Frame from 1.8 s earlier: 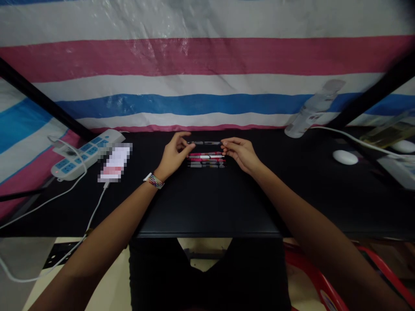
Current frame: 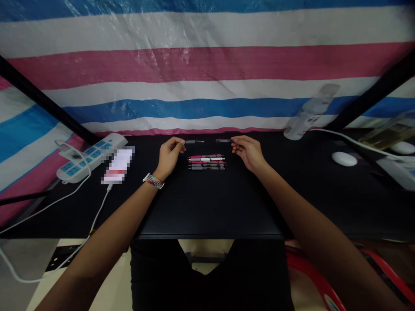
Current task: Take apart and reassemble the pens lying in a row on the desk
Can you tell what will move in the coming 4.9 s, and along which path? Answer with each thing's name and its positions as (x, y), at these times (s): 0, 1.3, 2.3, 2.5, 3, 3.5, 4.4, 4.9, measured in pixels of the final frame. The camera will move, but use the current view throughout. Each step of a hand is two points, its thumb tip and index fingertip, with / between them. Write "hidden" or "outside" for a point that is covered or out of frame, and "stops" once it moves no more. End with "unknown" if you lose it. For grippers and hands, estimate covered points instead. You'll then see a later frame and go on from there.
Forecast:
left hand: (184, 141)/(185, 144) (198, 151)/(194, 149) (196, 148)/(195, 143) (197, 149)/(196, 149) (197, 149)/(195, 145) (198, 148)/(196, 144) (196, 146)/(195, 143) (193, 144)/(192, 141)
right hand: (233, 140)/(232, 139) (219, 147)/(219, 146) (220, 146)/(220, 145) (220, 146)/(221, 145) (228, 144)/(218, 141) (229, 143)/(221, 139) (226, 140)/(223, 137) (223, 142)/(222, 138)

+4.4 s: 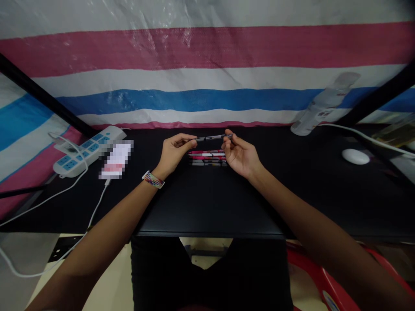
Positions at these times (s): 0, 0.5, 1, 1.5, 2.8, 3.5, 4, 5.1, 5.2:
gray and black pen: (209, 138) (210, 137) (209, 137) (210, 137) (208, 147) (208, 149) stops
left hand: (197, 140)/(196, 137) (194, 138)/(193, 135) (197, 140)/(194, 137) (197, 141)/(195, 137) (196, 145)/(197, 145) (194, 145)/(197, 147) (200, 138)/(206, 136) (202, 151)/(207, 152) (201, 151)/(207, 150)
right hand: (229, 134)/(226, 131) (226, 137)/(225, 132) (226, 139)/(226, 131) (228, 139)/(226, 131) (223, 146)/(218, 146) (225, 148)/(219, 148) (221, 140)/(216, 135) (219, 149)/(215, 154) (220, 148)/(215, 151)

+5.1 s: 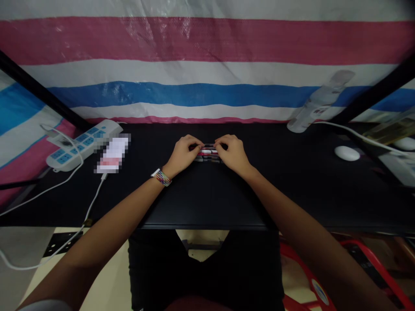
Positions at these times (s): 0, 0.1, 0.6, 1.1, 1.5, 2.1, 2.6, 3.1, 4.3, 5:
gray and black pen: (208, 161) (208, 161) (208, 161) (208, 161) (208, 161) (204, 166) (204, 166) (209, 143) (206, 139) (203, 135)
left hand: (199, 146)/(205, 147) (199, 146)/(204, 145) (197, 141)/(203, 139) (197, 141)/(203, 142) (191, 138)/(198, 139) (193, 138)/(199, 141) (196, 138)/(200, 141) (203, 139)/(203, 140) (198, 138)/(199, 139) (198, 140)/(198, 135)
right hand: (217, 144)/(213, 149) (217, 143)/(212, 147) (220, 141)/(213, 136) (221, 140)/(213, 138) (206, 154)/(205, 159) (202, 168)/(203, 169) (204, 166)/(205, 170) (215, 138)/(215, 141) (216, 138)/(219, 139) (218, 135)/(220, 136)

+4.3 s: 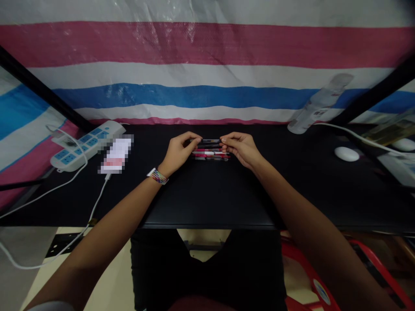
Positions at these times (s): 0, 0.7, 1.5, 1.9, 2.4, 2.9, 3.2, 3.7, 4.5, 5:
gray and black pen: (209, 140) (207, 136) (207, 136) (208, 137) (207, 135) (203, 131) (203, 131) (204, 132) (206, 137) (207, 137)
left hand: (200, 139)/(201, 140) (201, 140)/(201, 136) (195, 134)/(194, 136) (196, 135)/(194, 142) (190, 129)/(189, 142) (187, 132)/(187, 130) (186, 129)/(186, 134) (185, 128)/(186, 135) (192, 130)/(189, 145) (194, 134)/(196, 133)
right hand: (218, 139)/(221, 139) (221, 136)/(223, 137) (222, 134)/(224, 135) (222, 133)/(224, 135) (225, 134)/(226, 132) (232, 131)/(232, 131) (233, 131)/(233, 131) (234, 132)/(234, 131) (221, 138)/(222, 136) (222, 136)/(222, 136)

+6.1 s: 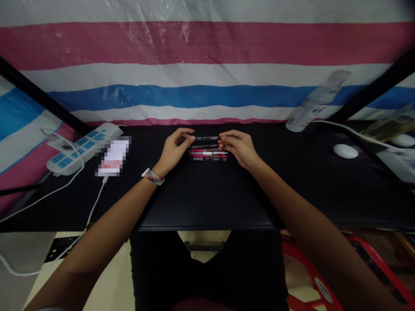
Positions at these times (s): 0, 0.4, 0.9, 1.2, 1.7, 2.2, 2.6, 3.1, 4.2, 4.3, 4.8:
right hand: (219, 136)/(220, 136) (219, 137)/(219, 136) (220, 136)/(220, 135) (221, 135)/(221, 134) (227, 134)/(218, 131) (231, 132)/(221, 130) (230, 132)/(221, 130) (231, 134)/(224, 129) (232, 133)/(223, 128) (234, 132)/(222, 128) (230, 133)/(222, 129)

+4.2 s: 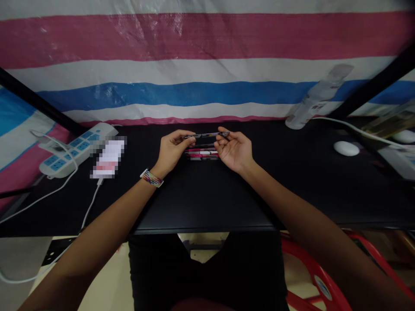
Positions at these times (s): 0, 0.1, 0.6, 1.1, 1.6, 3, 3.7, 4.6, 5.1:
gray and black pen: (204, 135) (204, 134) (203, 134) (203, 135) (205, 135) (204, 145) stops
left hand: (197, 137)/(194, 134) (196, 138)/(194, 134) (195, 137)/(194, 134) (195, 138)/(194, 134) (195, 138)/(195, 135) (190, 143)/(195, 142) (192, 136)/(194, 129) (195, 134)/(200, 140) (190, 133)/(196, 141)
right hand: (229, 132)/(220, 127) (232, 131)/(220, 126) (228, 132)/(219, 127) (227, 132)/(219, 127) (227, 130)/(220, 126) (219, 142)/(212, 143) (220, 136)/(212, 130) (216, 138)/(209, 138) (203, 158)/(201, 164)

